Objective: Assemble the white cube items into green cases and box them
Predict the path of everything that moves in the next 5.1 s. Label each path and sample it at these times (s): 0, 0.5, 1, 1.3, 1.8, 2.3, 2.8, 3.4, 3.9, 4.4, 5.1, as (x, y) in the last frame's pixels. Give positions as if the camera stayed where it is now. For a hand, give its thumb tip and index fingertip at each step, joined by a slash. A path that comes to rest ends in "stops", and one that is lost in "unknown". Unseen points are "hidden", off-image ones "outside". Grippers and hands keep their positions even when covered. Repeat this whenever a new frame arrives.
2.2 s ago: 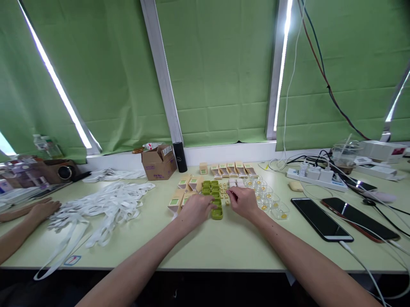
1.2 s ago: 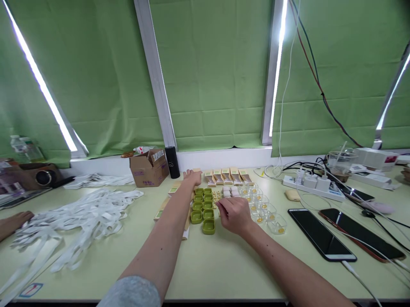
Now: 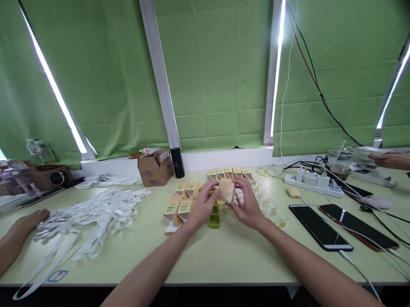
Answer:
small tan cardboard box with green label: (226, 190) (219, 192) (222, 196) (226, 200) (226, 200) (222, 196) (223, 194) (220, 188) (224, 190) (222, 187) (211, 185)
green plastic case lid: hidden hidden hidden hidden hidden hidden hidden (219, 195) (224, 197) (227, 194) (237, 197)
left hand: (220, 190)/(220, 186) (221, 198)/(216, 185) (218, 206)/(221, 191) (218, 206)/(226, 194) (216, 209)/(228, 195) (216, 206)/(219, 190) (216, 204)/(221, 195) (215, 203)/(219, 185) (217, 205)/(224, 188) (216, 202)/(223, 186) (207, 195)/(206, 179)
right hand: (230, 201)/(232, 183) (232, 202)/(231, 185) (230, 203)/(229, 187) (230, 206)/(228, 189) (229, 209)/(227, 189) (236, 198)/(234, 184) (243, 195)/(232, 189) (236, 197)/(230, 194) (228, 198)/(227, 198) (233, 191)/(233, 195) (236, 189)/(241, 192)

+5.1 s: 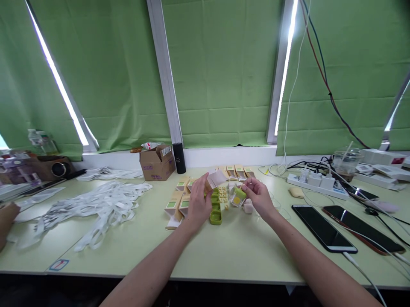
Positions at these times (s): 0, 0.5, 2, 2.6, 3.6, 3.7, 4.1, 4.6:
small tan cardboard box with green label: (215, 181) (210, 178) (229, 183) stops
green plastic case lid: (240, 194) (234, 216) stops
clear plastic case cup: (236, 201) (234, 225) stops
left hand: (209, 191)/(208, 175) (207, 184)/(205, 175) (223, 197)/(222, 182) (224, 198)/(221, 182) (223, 201)/(221, 183) stops
right hand: (240, 186)/(244, 189) (237, 211)/(236, 212) (232, 188)/(230, 188) (230, 190)/(229, 190) (232, 187)/(232, 190) (232, 187)/(232, 190) (231, 187)/(232, 191) (232, 187)/(229, 190)

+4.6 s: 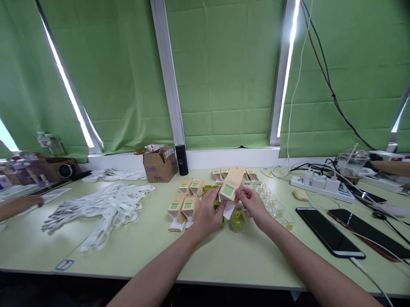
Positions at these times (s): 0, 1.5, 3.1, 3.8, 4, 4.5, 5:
small tan cardboard box with green label: (231, 186) (230, 181) hidden (211, 174) stops
green plastic case lid: (237, 218) (237, 218) (237, 218) (239, 218) (238, 217) (227, 190) (220, 194)
clear plastic case cup: (238, 228) (238, 228) (238, 228) (240, 228) (240, 226) (232, 196) (229, 196)
left hand: (225, 201)/(225, 188) (217, 190)/(216, 189) unknown
right hand: (235, 189)/(232, 192) (246, 184)/(242, 191) (246, 185)/(241, 191) (250, 182)/(247, 188) (249, 183)/(246, 188) (243, 186)/(235, 198) (230, 203)/(233, 191)

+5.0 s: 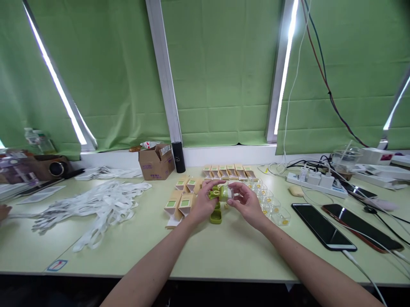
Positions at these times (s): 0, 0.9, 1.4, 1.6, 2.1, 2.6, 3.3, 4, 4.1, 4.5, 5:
green plastic case lid: (217, 191) (226, 191) (223, 196) (222, 196) (209, 184) (207, 183) (207, 183) (212, 188) (213, 188) (215, 191) (223, 190)
clear plastic case cup: (226, 193) (231, 196) (227, 201) (227, 200) (228, 191) (256, 191) (278, 220) (270, 218) stops
white cube item: (224, 192) (230, 194) (224, 190) (221, 189) (215, 185) (211, 181) (213, 182) (217, 187) (218, 188) (222, 191) (223, 184)
left hand: (218, 199)/(225, 183) (219, 185)/(222, 190) (223, 190)/(220, 194) (221, 188)/(219, 192) (209, 179)/(207, 185) (208, 185)/(207, 183) (209, 184)/(208, 184) (212, 188)/(211, 190) (213, 190)/(211, 192) (218, 190)/(217, 193) (223, 192)/(221, 182)
right hand: (227, 200)/(230, 188) (235, 189)/(231, 190) (227, 197)/(229, 191) (226, 199)/(228, 190) (230, 198)/(228, 185) (259, 196)/(258, 198) (277, 220)/(272, 219) (221, 195)/(215, 181) (222, 197)/(217, 182) (220, 198)/(220, 185) (220, 191)/(223, 184)

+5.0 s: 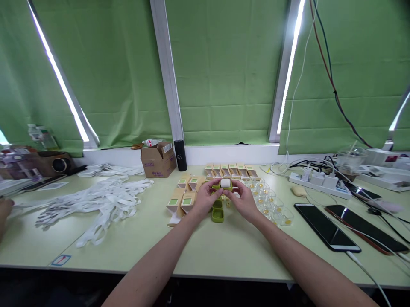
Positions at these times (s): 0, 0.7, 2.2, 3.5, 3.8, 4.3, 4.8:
green plastic case lid: (225, 188) (222, 187) (221, 189) (219, 183) (218, 181) (217, 180) (215, 179)
white cube item: (225, 182) (227, 186) (226, 188) (239, 179) (237, 179) (235, 184) (239, 198)
left hand: (225, 190)/(223, 181) (224, 192)/(225, 180) (220, 189)/(225, 186) (220, 186)/(218, 176) (218, 184)/(215, 174) (216, 183)/(213, 173) (215, 183)/(211, 173)
right hand: (223, 190)/(225, 183) (226, 190)/(223, 181) (227, 192)/(222, 187) (242, 176)/(237, 176) (240, 177)/(235, 177) (230, 188)/(231, 176) (246, 201)/(239, 196)

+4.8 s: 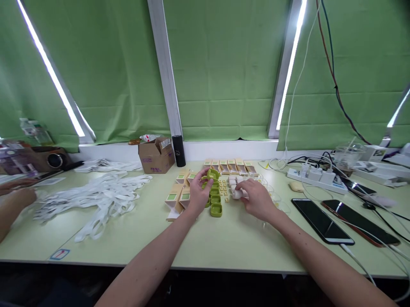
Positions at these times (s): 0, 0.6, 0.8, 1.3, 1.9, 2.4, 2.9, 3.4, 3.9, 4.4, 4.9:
green plastic case lid: (213, 175) (214, 175) (213, 175) (216, 176) (218, 176) (225, 180) stops
white cube item: (237, 194) (237, 203) (237, 202) (238, 202) hidden hidden hidden hidden hidden hidden hidden
left hand: (213, 178)/(210, 169) (214, 180)/(210, 169) (215, 181)/(210, 170) (218, 183)/(209, 172) (217, 178)/(217, 180) (223, 181)/(220, 176) (221, 184)/(222, 179) (220, 184)/(221, 183) (220, 186)/(220, 186) (221, 184)/(220, 178) (222, 186)/(222, 174)
right hand: (244, 196)/(237, 192) (246, 205)/(237, 200) (245, 205)/(237, 198) (240, 189)/(233, 182) (220, 186)/(221, 171) (225, 187)/(227, 177) (224, 188)/(225, 177) (224, 188)/(223, 178) (224, 189)/(222, 179) (224, 187)/(222, 175) (226, 189)/(225, 172)

